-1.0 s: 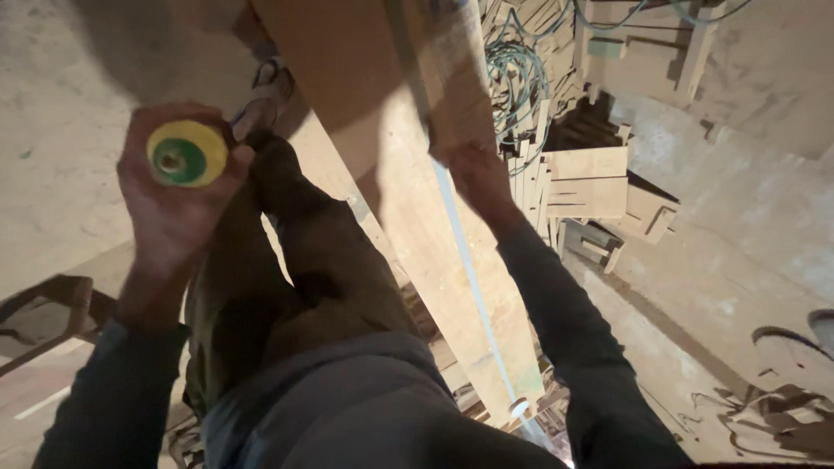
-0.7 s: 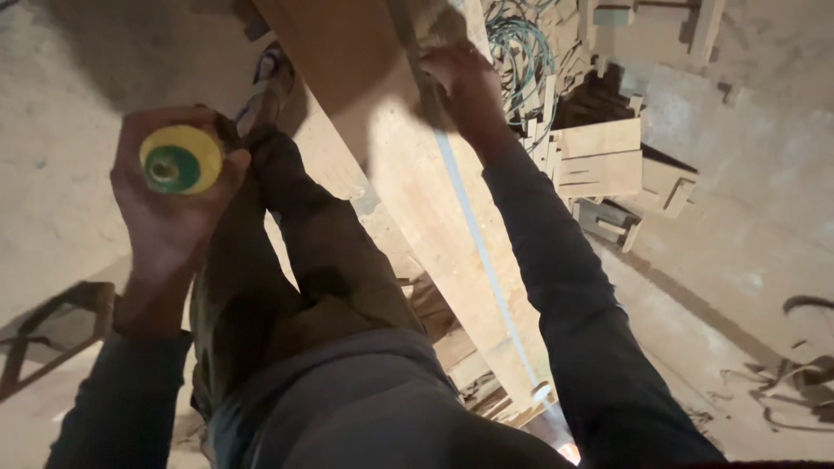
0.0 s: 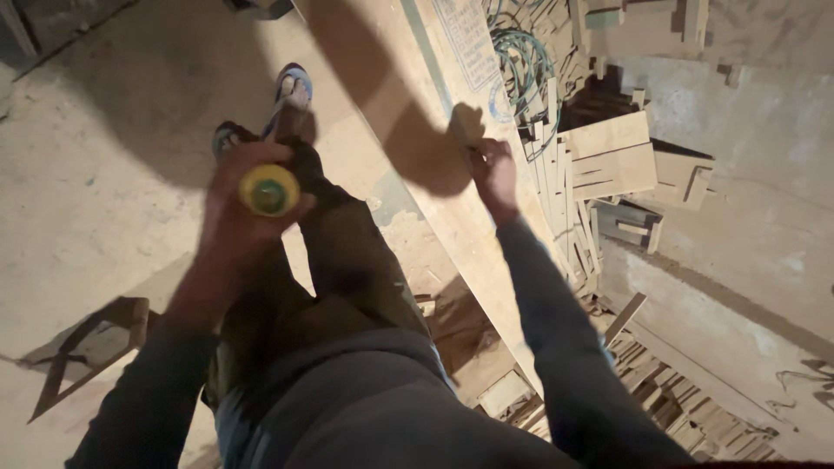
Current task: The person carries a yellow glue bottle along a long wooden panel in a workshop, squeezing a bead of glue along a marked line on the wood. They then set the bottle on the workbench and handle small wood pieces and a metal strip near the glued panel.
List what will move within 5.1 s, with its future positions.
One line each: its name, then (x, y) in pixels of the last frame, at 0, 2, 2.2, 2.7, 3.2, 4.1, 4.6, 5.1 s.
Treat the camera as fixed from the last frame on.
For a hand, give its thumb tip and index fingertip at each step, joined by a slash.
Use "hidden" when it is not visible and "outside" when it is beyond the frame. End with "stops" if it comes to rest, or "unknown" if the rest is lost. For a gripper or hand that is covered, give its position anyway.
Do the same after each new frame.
yellow glue bottle with green cap: (268, 191) hidden (494, 113) (495, 146) (501, 189) (521, 245) (429, 271) (427, 260)
small flat glue spreader: (473, 151) (311, 217) (306, 218) (327, 222) (325, 225) (347, 222) (422, 228) (439, 209)
left hand: (313, 204)/(285, 157) (368, 235)/(326, 211) (365, 235)/(322, 213) (378, 243)/(343, 219) (371, 248)/(340, 222) (393, 250)/(364, 219) (456, 285)/(435, 227) (447, 262)/(439, 222)
right hand: (467, 148)/(465, 143) (478, 101)/(483, 107) (483, 116)/(487, 117) (490, 146)/(503, 133) (497, 188)/(504, 174) (523, 246)/(534, 235) (445, 259)/(421, 249) (440, 214)/(441, 194)

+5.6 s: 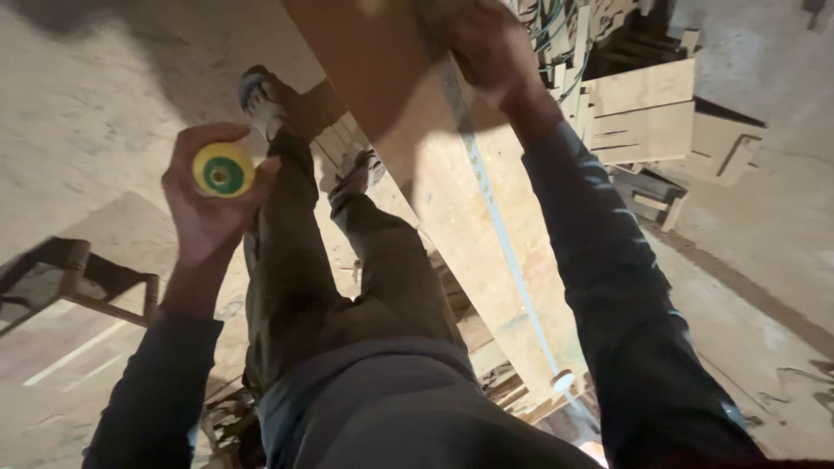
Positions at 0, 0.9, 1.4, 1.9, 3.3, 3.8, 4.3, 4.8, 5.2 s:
yellow glue bottle with green cap: (223, 171) (293, 209) (326, 226) (350, 230) (313, 229) (304, 219) (354, 240) (403, 257) (431, 282)
small flat glue spreader: (437, 13) (449, 55) (455, 74) (458, 123) hidden hidden (487, 209) (494, 225) (484, 232)
left hand: (277, 164)/(240, 138) (332, 201)/(301, 181) (364, 220)/(338, 199) (384, 223)/(359, 206) (351, 220)/(319, 198) (343, 212)/(312, 187) (387, 234)/(364, 214) (430, 255)/(414, 238) (454, 279)/(444, 263)
right hand: (452, 41)/(440, 29) (471, 43)/(470, 38) (464, 84)/(460, 79) (480, 132)/(470, 130) (439, 44)/(433, 34) (473, 86)/(464, 83) (493, 209)/(484, 205) (504, 227)/(493, 221) (488, 214)/(478, 202)

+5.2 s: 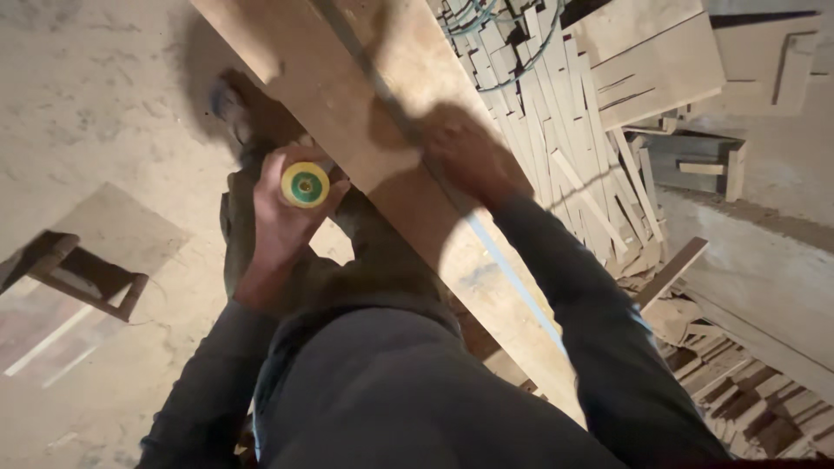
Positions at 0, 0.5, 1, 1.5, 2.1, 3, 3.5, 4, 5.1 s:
yellow glue bottle with green cap: (305, 185) (351, 213) (357, 227) (478, 113) (439, 103) (474, 150) (491, 193) (512, 231) (551, 312)
small flat glue spreader: (409, 153) (374, 153) (368, 163) (241, 207) (274, 277) (304, 267) (340, 274) (380, 264) (432, 276)
left hand: (343, 186)/(316, 158) (383, 230)/(382, 170) (388, 242)/(386, 175) (278, 233)/(268, 205) (286, 290)/(286, 295) (312, 286)/(323, 288) (345, 291)/(357, 285) (385, 286)/(393, 274) (432, 296)/(441, 286)
right hand: (444, 159)/(431, 148) (389, 166)/(376, 158) (393, 203)/(346, 185) (467, 120)/(496, 86) (428, 111)/(439, 77) (463, 157)/(476, 130) (480, 200)/(493, 178) (500, 237)/(515, 219) (538, 318)/(553, 304)

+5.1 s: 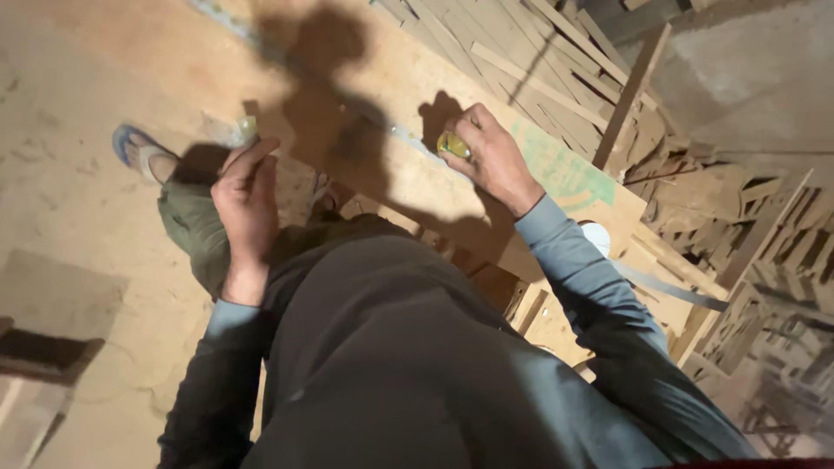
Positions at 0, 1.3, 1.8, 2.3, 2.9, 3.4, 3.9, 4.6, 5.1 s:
yellow glue bottle with green cap: (453, 145) (292, 188) (193, 177) (155, 226) (153, 223) (143, 220) (151, 216) (168, 213) (180, 210)
small flat glue spreader: (248, 128) (261, 114) (288, 18) outside outside outside outside (380, 82) (424, 119)
left hand: (269, 160)/(271, 142) (339, 183)/(296, 120) (242, 164)/(200, 140) (189, 211)/(152, 197) (191, 200)/(151, 194) (178, 193)/(139, 191) (189, 192)/(148, 189) (208, 192)/(171, 187) (223, 188)/(193, 190)
right hand: (445, 160)/(449, 132) (303, 174)/(276, 152) (296, 21)/(304, 19) outside outside outside (281, 3)/outside (380, 86)/(361, 75) (422, 122)/(403, 113)

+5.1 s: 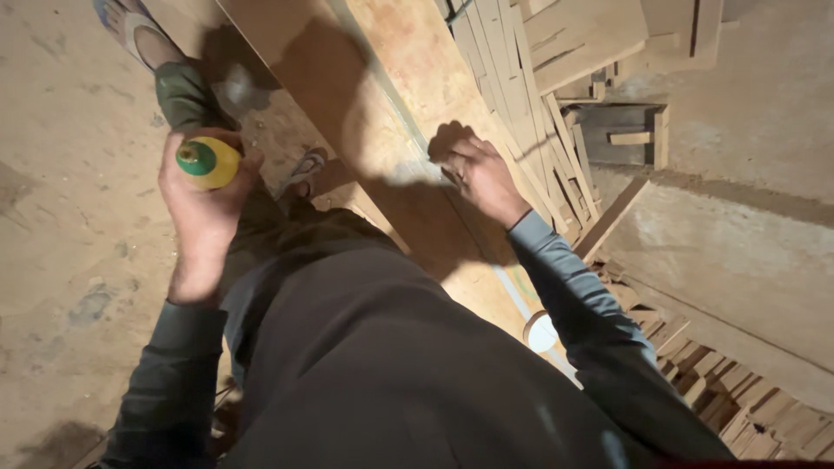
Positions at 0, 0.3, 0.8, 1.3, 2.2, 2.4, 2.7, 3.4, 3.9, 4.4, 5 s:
yellow glue bottle with green cap: (207, 162) (212, 161) (222, 164) (244, 170) (197, 189) (187, 182) (188, 187) (238, 189) (248, 180) (279, 186) (289, 189)
small flat glue spreader: (447, 168) (447, 178) (475, 238) (492, 277) (327, 4) (328, 1) (393, 115) (419, 152) (444, 194) (471, 235) (489, 277)
left hand: (257, 157)/(230, 148) (264, 162)/(239, 149) (272, 169)/(248, 157) (294, 177)/(279, 164) (236, 191)/(203, 165) (228, 184)/(192, 160) (233, 185)/(194, 162) (280, 195)/(256, 172) (292, 189)/(271, 170) (319, 196)/(302, 182) (326, 202)/(312, 183)
right hand: (443, 169)/(432, 155) (447, 182)/(439, 168) (477, 240)/(469, 226) (493, 282)/(487, 264) (353, 18)/outside (344, 7)/outside (401, 121)/(383, 104) (440, 169)/(423, 157) (462, 214)/(446, 199) (487, 256)/(472, 238) (498, 295)/(489, 273)

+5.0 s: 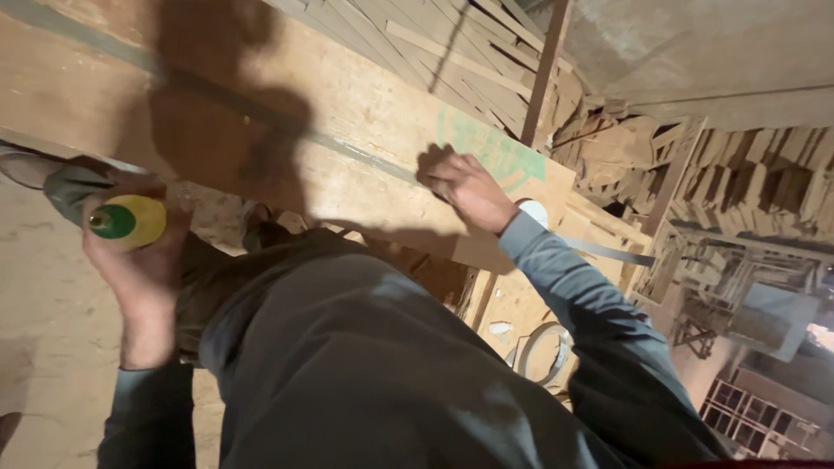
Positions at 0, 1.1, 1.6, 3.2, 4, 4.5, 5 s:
yellow glue bottle with green cap: (128, 220) outside (35, 269) outside (45, 202) (145, 189) (222, 180)
small flat glue spreader: (433, 185) hidden (290, 98) hidden (418, 174) (448, 182) (482, 196)
left hand: (186, 210)/(151, 200) outside (85, 233)/(38, 235) outside (120, 187)/(76, 172) (212, 183)/(177, 172) (280, 176)/(248, 156)

